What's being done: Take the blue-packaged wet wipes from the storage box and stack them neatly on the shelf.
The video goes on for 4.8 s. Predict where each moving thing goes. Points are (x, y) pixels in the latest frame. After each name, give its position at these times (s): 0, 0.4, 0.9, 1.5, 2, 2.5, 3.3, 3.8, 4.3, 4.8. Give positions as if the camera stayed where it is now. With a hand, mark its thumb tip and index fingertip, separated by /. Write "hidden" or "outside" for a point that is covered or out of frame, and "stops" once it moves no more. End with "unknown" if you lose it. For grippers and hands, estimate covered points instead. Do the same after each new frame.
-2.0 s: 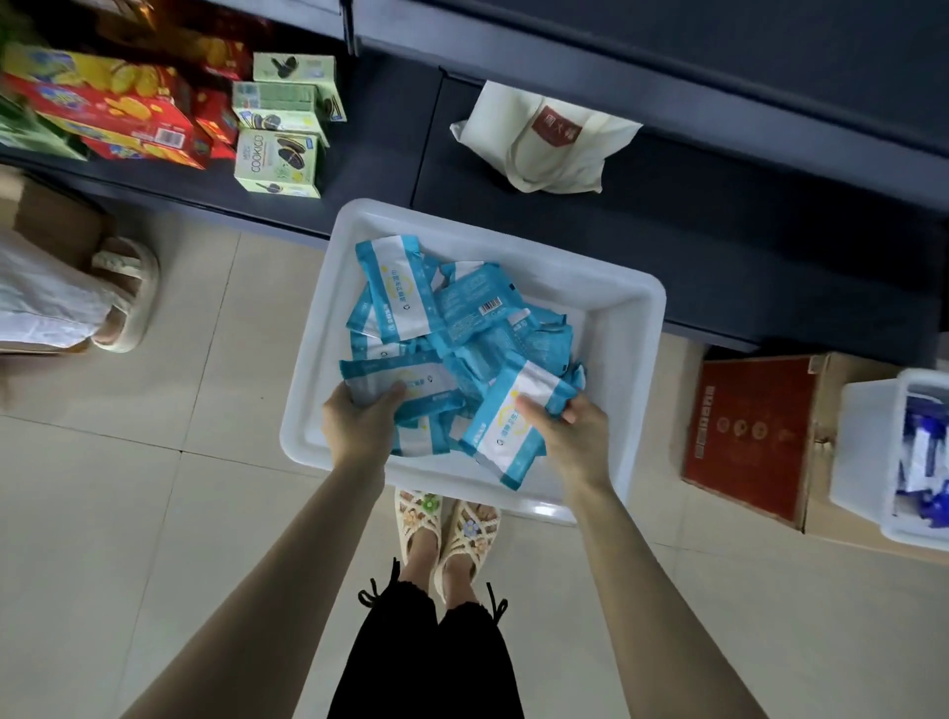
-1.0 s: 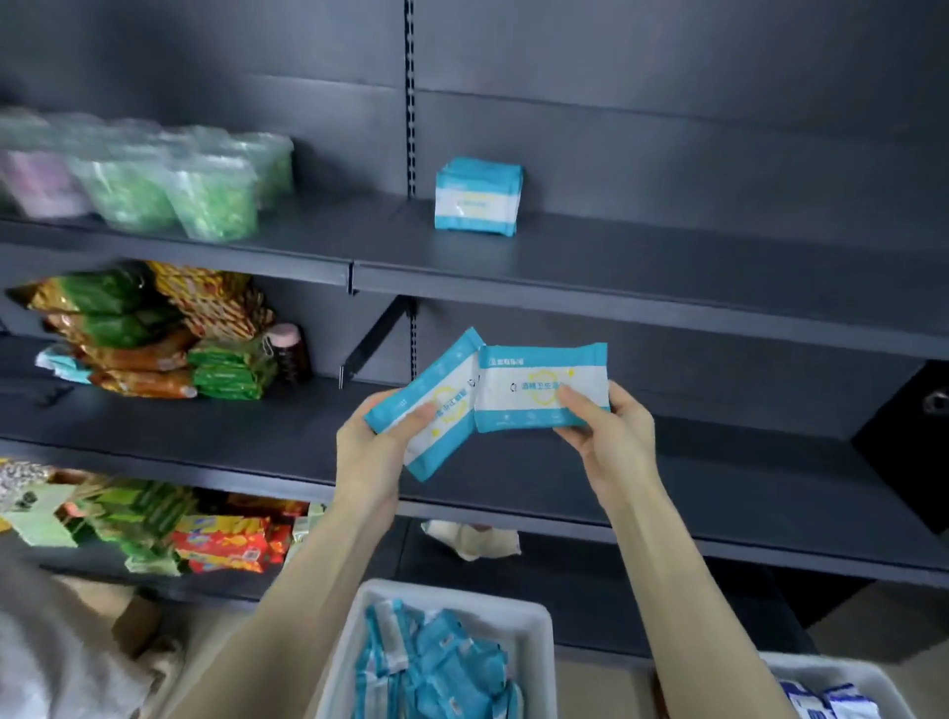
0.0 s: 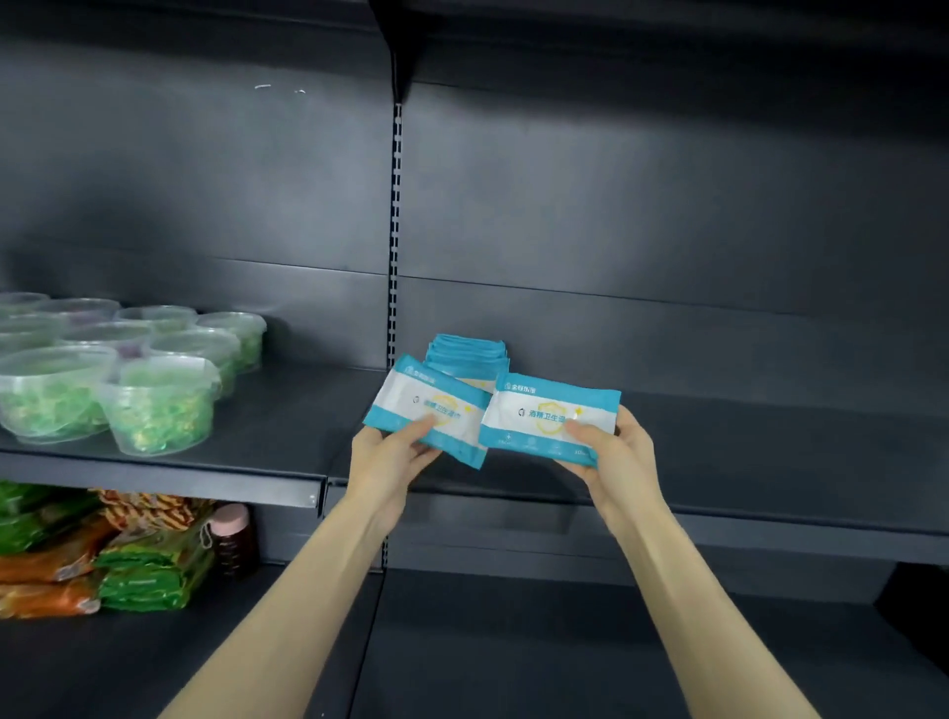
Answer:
blue wet wipes pack: (430, 411) (451, 380) (460, 397) hidden hidden hidden hidden hidden hidden hidden
blue wet wipes pack: (550, 418) (524, 382) (521, 374) (460, 400) stops
left hand: (431, 419)/(426, 402) (444, 392)/(433, 381) (444, 403)/(424, 395) (444, 417)/(425, 392) (437, 417)/(424, 388) (437, 415)/(421, 392) (435, 464)/(424, 414) outside outside outside
right hand: (563, 422)/(574, 400) (535, 379)/(545, 365) (532, 371)/(545, 359) (476, 394)/(495, 370) (472, 414)/(482, 355) (476, 415)/(481, 357) (499, 452)/(512, 405) outside outside outside

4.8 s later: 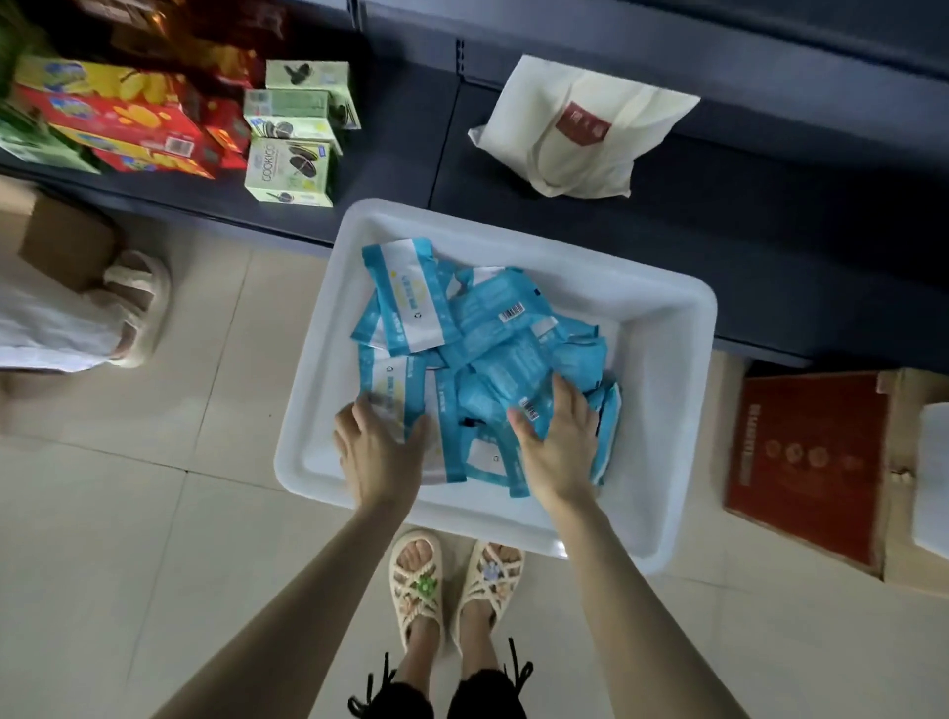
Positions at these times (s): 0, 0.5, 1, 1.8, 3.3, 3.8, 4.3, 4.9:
blue wet wipes pack: (391, 385) (396, 393) (434, 415) hidden hidden hidden hidden hidden
blue wet wipes pack: (517, 379) (522, 385) (551, 425) hidden hidden hidden hidden hidden
left hand: (426, 416)/(375, 397) (440, 416)/(373, 402) (467, 451)/(450, 429) unknown
right hand: (510, 402)/(558, 370) (495, 408)/(534, 397) (547, 448)/(555, 422) unknown

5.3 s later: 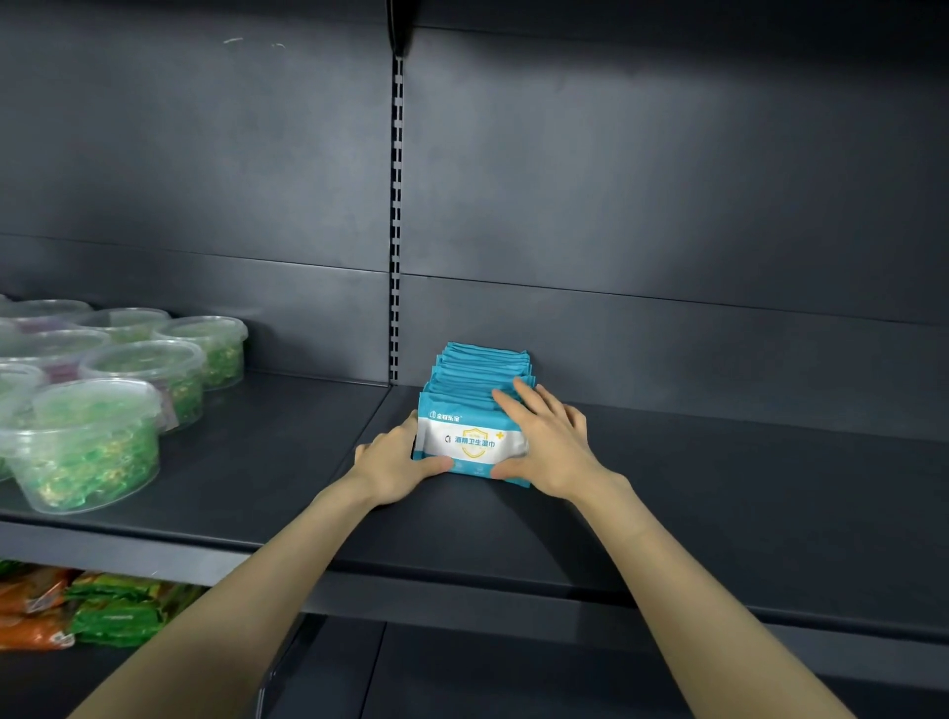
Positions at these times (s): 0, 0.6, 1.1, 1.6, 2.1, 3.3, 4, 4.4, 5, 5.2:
left hand: (447, 451)/(437, 411) (452, 450)/(446, 419) (447, 462)/(438, 415) (438, 432)/(418, 376) (443, 680)/(421, 591) outside outside outside outside outside
right hand: (488, 465)/(494, 382) (493, 461)/(497, 378) (488, 466)/(499, 379) (508, 436)/(524, 362) (571, 696)/(585, 607) outside outside outside outside outside

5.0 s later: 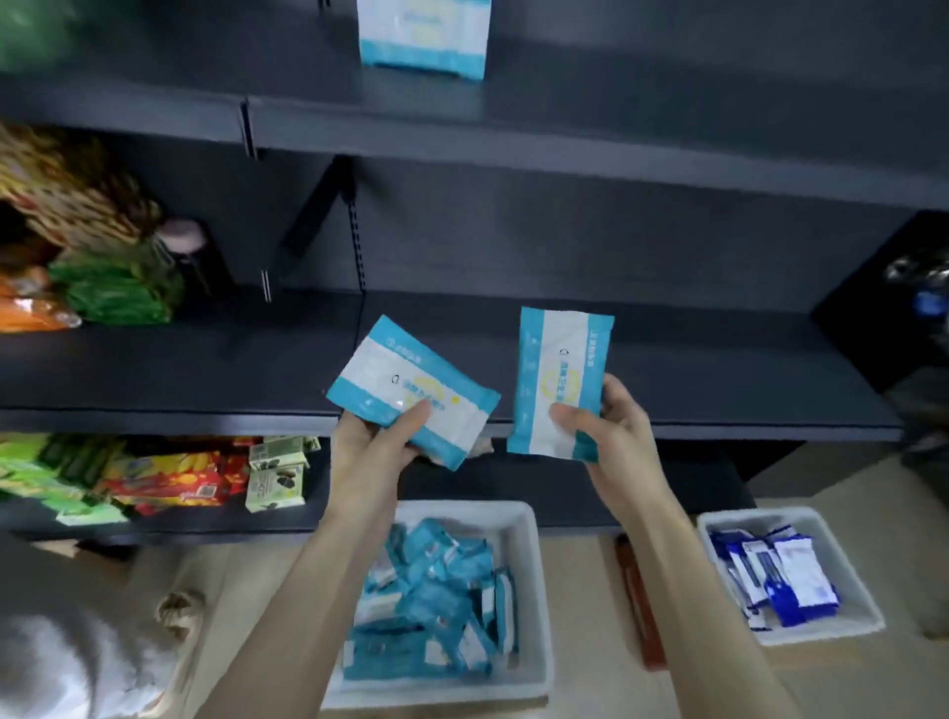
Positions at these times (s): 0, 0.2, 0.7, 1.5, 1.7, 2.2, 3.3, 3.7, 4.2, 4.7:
blue wet wipes pack: (414, 391) (439, 279) (555, 50) (565, 23) (553, 18) (542, 24) (540, 5) outside hidden hidden
blue wet wipes pack: (560, 384) (621, 285) (717, 74) (658, 35) (637, 30) (605, 28) (574, 17) (547, 32) (532, 41) (530, 38)
left hand: (425, 405)/(414, 385) (449, 294)/(437, 266) (554, 69)/(542, 45) (559, 48)/(548, 25) (548, 41)/(530, 17) (537, 36)/(511, 18) (564, 11)/outside (547, 13)/(536, 7) (528, 39)/(505, 12) (523, 30)/(501, 12)
right hand: (552, 413)/(559, 381) (621, 309)/(630, 269) (742, 58)/(749, 24) outside (663, 1)/outside (623, 9)/outside outside (582, 29)/(584, 2) (570, 31)/outside (567, 25)/outside

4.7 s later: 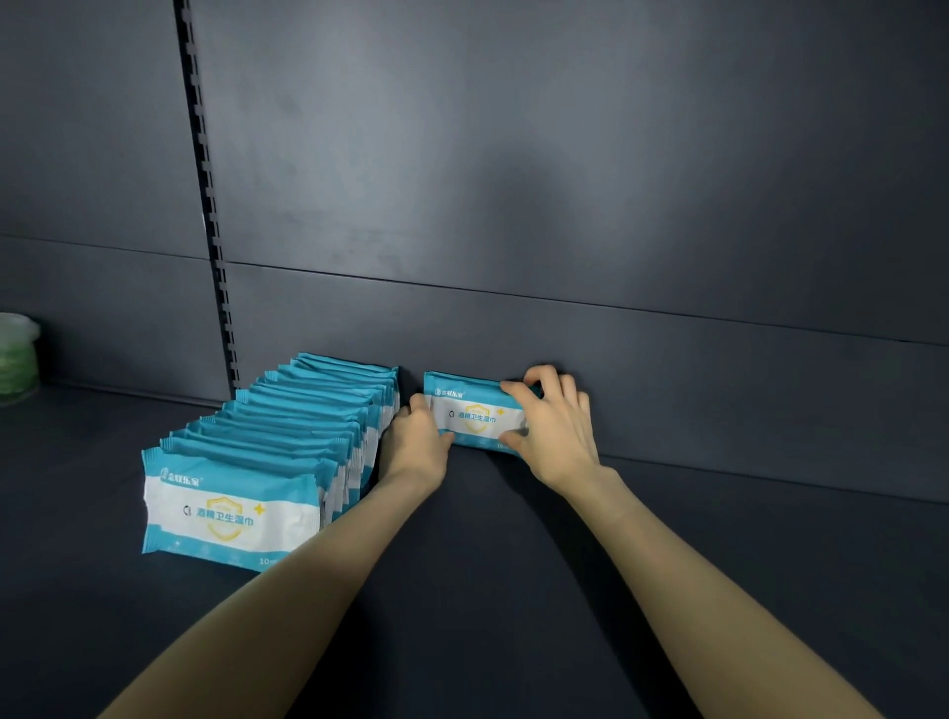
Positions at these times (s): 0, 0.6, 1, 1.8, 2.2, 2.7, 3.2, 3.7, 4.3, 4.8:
left hand: (448, 427)/(425, 406) (457, 427)/(423, 385) (421, 476)/(399, 378) outside outside outside outside outside unknown
right hand: (502, 427)/(503, 373) (521, 403)/(528, 360) (528, 438)/(546, 368) outside outside outside outside outside unknown

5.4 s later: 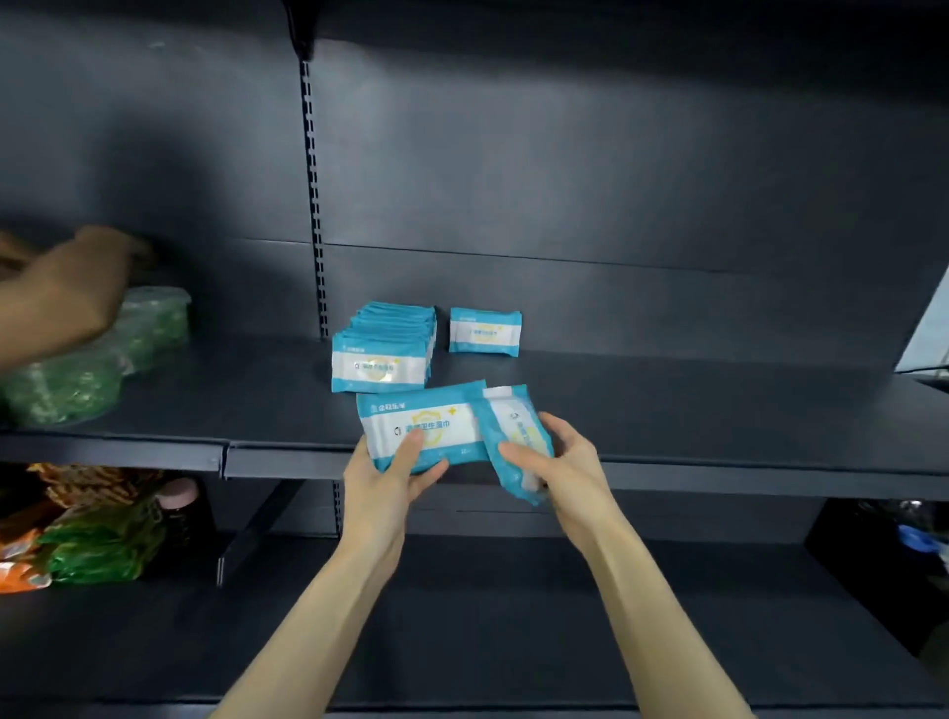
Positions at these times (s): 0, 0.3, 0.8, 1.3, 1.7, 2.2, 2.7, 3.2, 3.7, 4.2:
blue wet wipes pack: (424, 427) (453, 376) (488, 346) (479, 333) (476, 333) hidden hidden hidden hidden hidden
blue wet wipes pack: (515, 440) (535, 369) (538, 341) (525, 340) (522, 346) (487, 339) (482, 341) (479, 340) (479, 339) (489, 329)
left hand: (418, 429)/(411, 409) (431, 374)/(428, 357) (479, 347)/(471, 339) (471, 340)/(460, 330) (467, 341)/(443, 305) (468, 327)/(463, 303) (476, 333)/(462, 310) (471, 331)/(465, 307) (461, 326)/(463, 306) (466, 324)/(460, 292)
right hand: (500, 441)/(520, 415) (528, 376)/(536, 350) (540, 345)/(540, 327) (542, 336)/(530, 323) (535, 338)/(537, 325) (496, 329)/(506, 306) (491, 339)/(502, 303) (493, 344)/(499, 304) (494, 337)/(501, 300) (508, 334)/(514, 308)

